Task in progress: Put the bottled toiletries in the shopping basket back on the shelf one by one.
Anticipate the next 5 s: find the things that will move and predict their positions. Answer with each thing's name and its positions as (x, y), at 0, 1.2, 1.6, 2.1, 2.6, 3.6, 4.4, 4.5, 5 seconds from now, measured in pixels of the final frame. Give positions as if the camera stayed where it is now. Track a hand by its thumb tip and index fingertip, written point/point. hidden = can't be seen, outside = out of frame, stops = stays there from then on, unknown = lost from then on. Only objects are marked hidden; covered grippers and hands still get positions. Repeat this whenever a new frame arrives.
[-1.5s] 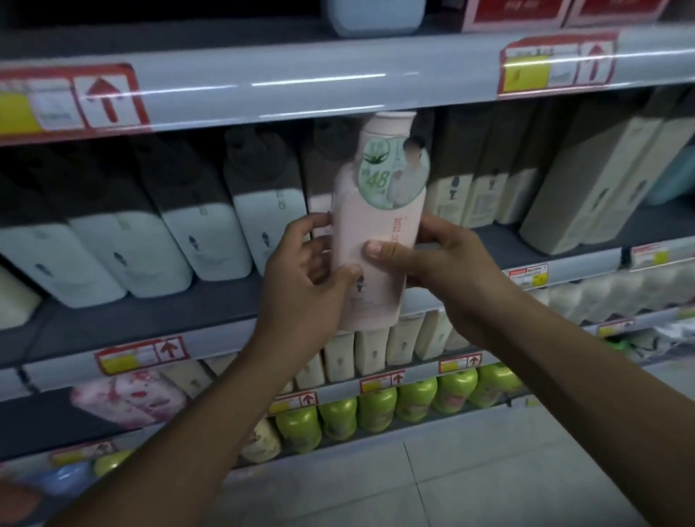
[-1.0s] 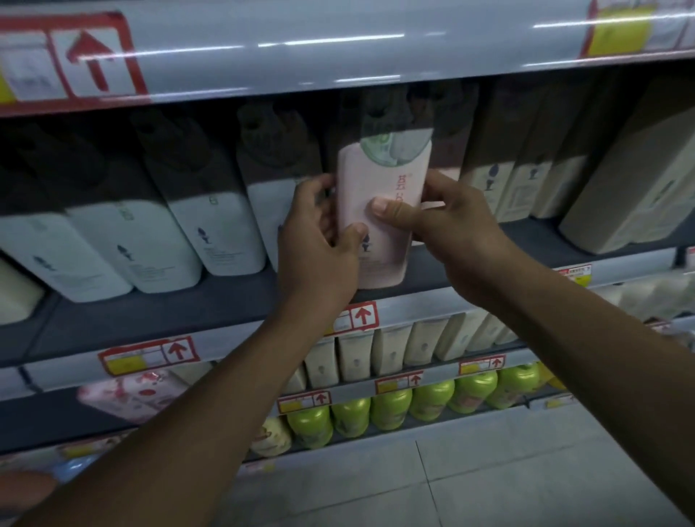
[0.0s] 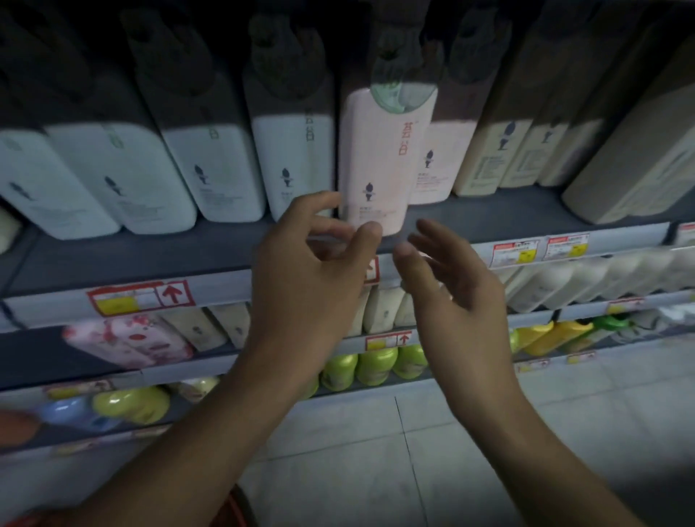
left hand: (371, 219)/(346, 191) outside outside outside outside unknown
right hand: (408, 241)/(417, 214) outside outside outside outside unknown

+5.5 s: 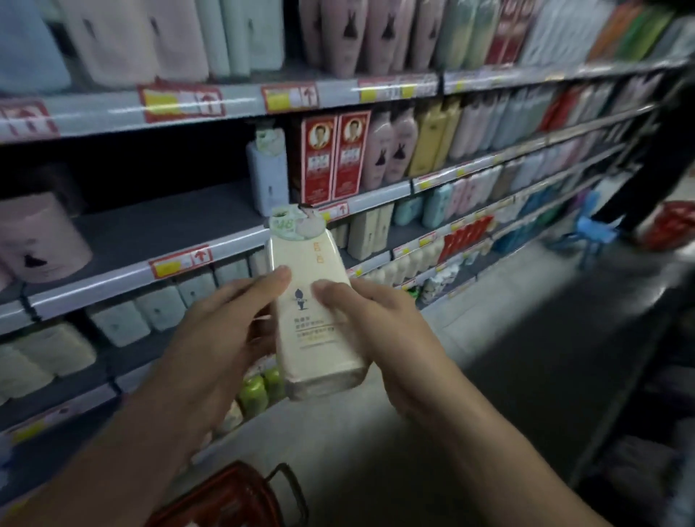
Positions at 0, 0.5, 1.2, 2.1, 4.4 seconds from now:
cream pump bottle with round green tag: (314, 306) (297, 311) (354, 321) (345, 237) outside
left hand: (289, 277)/(297, 282) (262, 289)/(275, 280) (352, 312)/(336, 301) (348, 242)/(334, 229) outside
right hand: (321, 289)/(312, 301) (292, 308)/(293, 306) (368, 324)/(357, 310) (356, 242)/(352, 233) outside

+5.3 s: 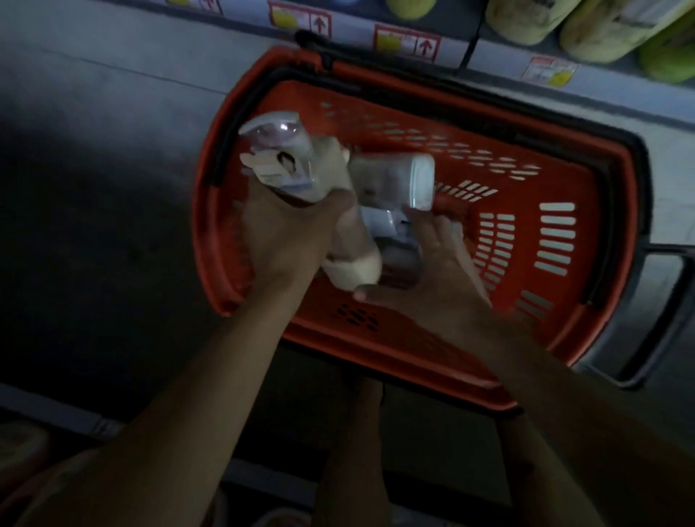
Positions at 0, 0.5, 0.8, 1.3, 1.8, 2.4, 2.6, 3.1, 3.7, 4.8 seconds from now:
tall rectangular cream bottle: (331, 206) outside hidden hidden hidden hidden hidden hidden hidden hidden
left hand: (344, 190)/(313, 168) outside unknown
right hand: (351, 293)/(396, 206) outside unknown

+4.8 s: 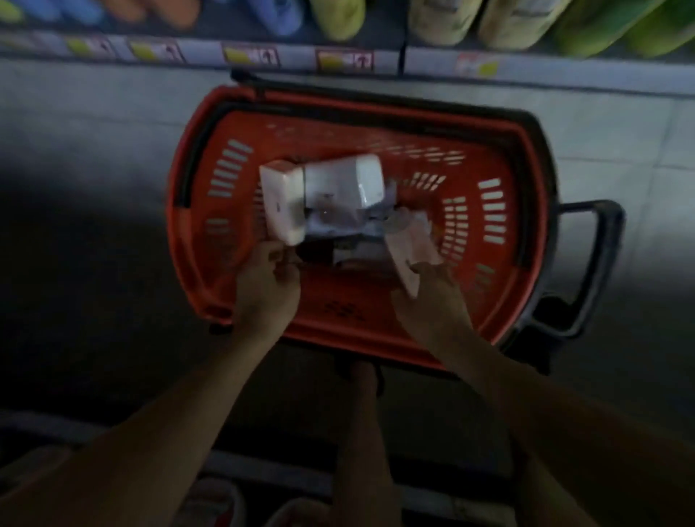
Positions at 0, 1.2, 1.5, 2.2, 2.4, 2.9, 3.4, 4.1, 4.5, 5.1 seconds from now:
cream pump bottle with round green tag: (283, 201) (333, 179) (351, 171) (385, 171) (393, 159) (535, 83) hidden hidden hidden hidden

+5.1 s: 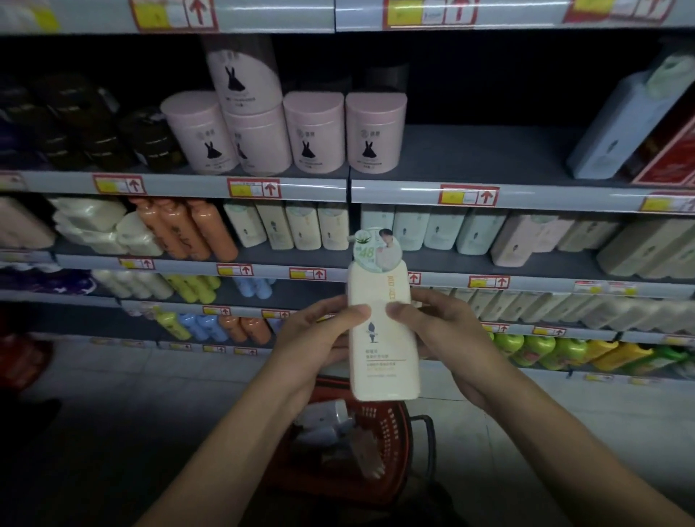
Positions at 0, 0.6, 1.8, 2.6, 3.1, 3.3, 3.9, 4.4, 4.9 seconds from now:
cream pump bottle with round green tag: (365, 451) (365, 451) (365, 451) (365, 451) (365, 451) (365, 451) (350, 430) (335, 410) (316, 316)
cream pump bottle with round green tag: (381, 324) (293, 314) (326, 233) (320, 233) stops
left hand: (366, 311)/(361, 300) (302, 324)/(300, 311) (325, 244)/(318, 227) (317, 296)/(314, 287) (325, 391)/(325, 387) (322, 445)/(322, 441) (349, 448)/(351, 450) (330, 414)/(326, 406) (302, 328)/(301, 318)
right hand: (391, 305)/(389, 291) (314, 318)/(310, 306) (338, 242)/(345, 223) (349, 304)/(351, 298) (355, 405)/(355, 404) (360, 463)/(367, 455) unknown

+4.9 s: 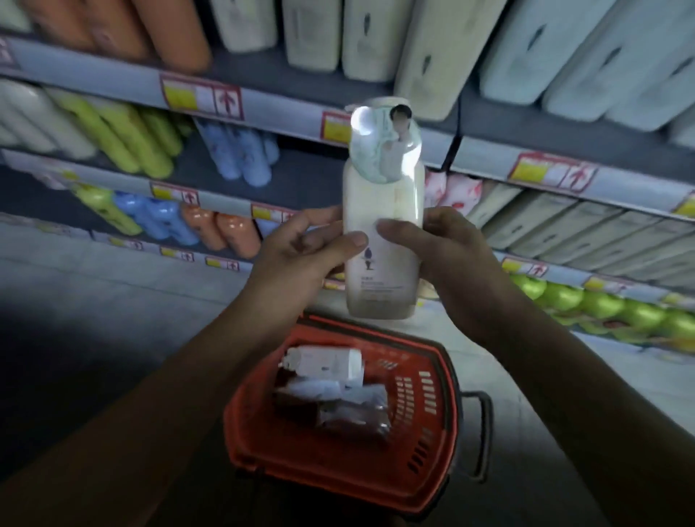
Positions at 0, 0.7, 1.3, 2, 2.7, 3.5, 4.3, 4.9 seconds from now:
cream pump bottle with round green tag: (383, 223) outside outside outside outside (379, 0) outside outside
left hand: (354, 244)/(348, 220) (348, 54)/outside (342, 30)/outside (367, 67)/(344, 26) (367, 71)/(352, 48) (358, 89)/(337, 45) (338, 85)/(315, 34) (320, 101)/(295, 54)
right hand: (376, 222)/(392, 223) (380, 26)/(390, 29) (360, 20)/outside (381, 60)/(397, 41) (375, 78)/(371, 98) (377, 92)/(381, 78) (364, 98)/(363, 81) (346, 117)/(349, 95)

